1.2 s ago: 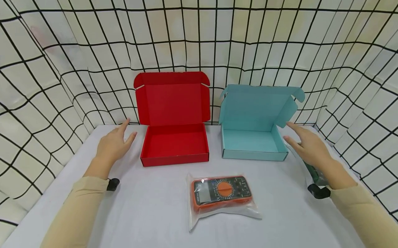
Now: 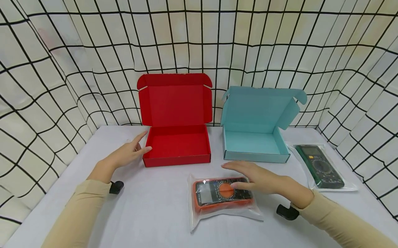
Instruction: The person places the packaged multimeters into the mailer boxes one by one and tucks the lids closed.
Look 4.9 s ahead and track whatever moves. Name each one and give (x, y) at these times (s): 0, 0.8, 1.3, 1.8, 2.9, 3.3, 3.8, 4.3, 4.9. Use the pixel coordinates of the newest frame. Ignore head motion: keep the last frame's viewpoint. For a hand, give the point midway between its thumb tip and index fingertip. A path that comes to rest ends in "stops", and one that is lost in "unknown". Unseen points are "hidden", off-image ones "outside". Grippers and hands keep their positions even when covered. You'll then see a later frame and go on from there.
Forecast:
orange multimeter in a clear plastic bag: (222, 195) (218, 196) (219, 197) (218, 196) (208, 160) (199, 151) (190, 146) (181, 141) (175, 136)
right hand: (218, 175) (207, 196) (207, 197) (207, 195) (197, 163) (190, 153) (181, 147) (172, 141) (166, 137)

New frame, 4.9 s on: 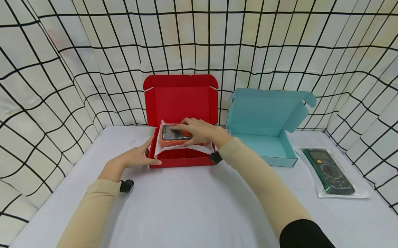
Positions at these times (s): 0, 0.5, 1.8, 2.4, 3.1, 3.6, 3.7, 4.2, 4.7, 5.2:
orange multimeter in a clear plastic bag: (180, 137) (180, 139) (179, 146) (180, 146) (181, 145) (185, 144) stops
red cardboard mailer box: (182, 118) (182, 118) (182, 118) (182, 118) (182, 118) (182, 118) (182, 118) (182, 118) (180, 127) (179, 129)
left hand: (151, 147) (151, 147) (151, 148) (151, 147) (151, 146) (148, 136) (147, 134) (141, 119) (141, 113) (142, 112)
right hand: (171, 138) (172, 140) (171, 146) (171, 146) (177, 144) (190, 126) (193, 124) (201, 117) (205, 115) (202, 116)

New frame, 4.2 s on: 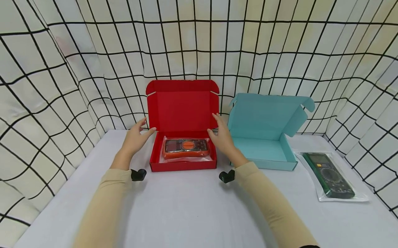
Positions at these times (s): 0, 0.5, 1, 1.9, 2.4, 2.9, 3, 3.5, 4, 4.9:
left hand: (143, 123) (144, 117) (144, 115) (143, 119) (144, 124) (144, 129) (144, 129) (145, 130) (144, 135) (147, 138)
right hand: (202, 121) (207, 119) (203, 119) (203, 125) (204, 130) (206, 133) (206, 134) (206, 135) (207, 139) (204, 143)

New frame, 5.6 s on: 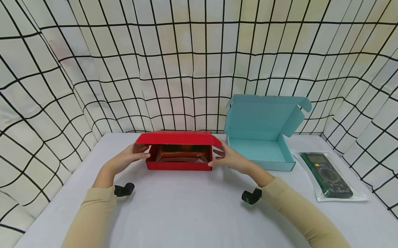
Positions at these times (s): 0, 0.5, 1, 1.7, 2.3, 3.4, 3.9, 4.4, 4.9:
red cardboard mailer box: (180, 142) (179, 145) (180, 149) (181, 150) (181, 151) stops
left hand: (143, 147) (138, 142) (141, 142) (145, 146) (152, 146) (155, 152) stops
right hand: (202, 149) (205, 143) (203, 149) (202, 154) (202, 159) (201, 161) (200, 163) (208, 165) (210, 171)

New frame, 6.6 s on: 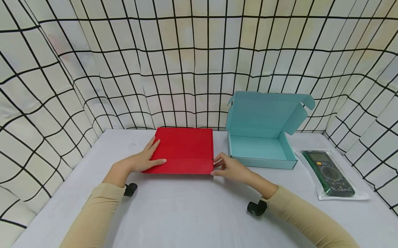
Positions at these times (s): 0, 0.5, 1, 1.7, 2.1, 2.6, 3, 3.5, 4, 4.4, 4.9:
right hand: (205, 167) (205, 167) (205, 167) (202, 159) stops

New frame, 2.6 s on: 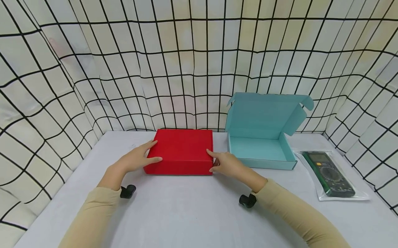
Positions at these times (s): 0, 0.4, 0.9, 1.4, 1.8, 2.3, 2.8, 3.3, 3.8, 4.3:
left hand: (152, 150) (142, 155) (141, 163) (141, 168) (140, 168) (141, 167) (141, 167) (141, 167) stops

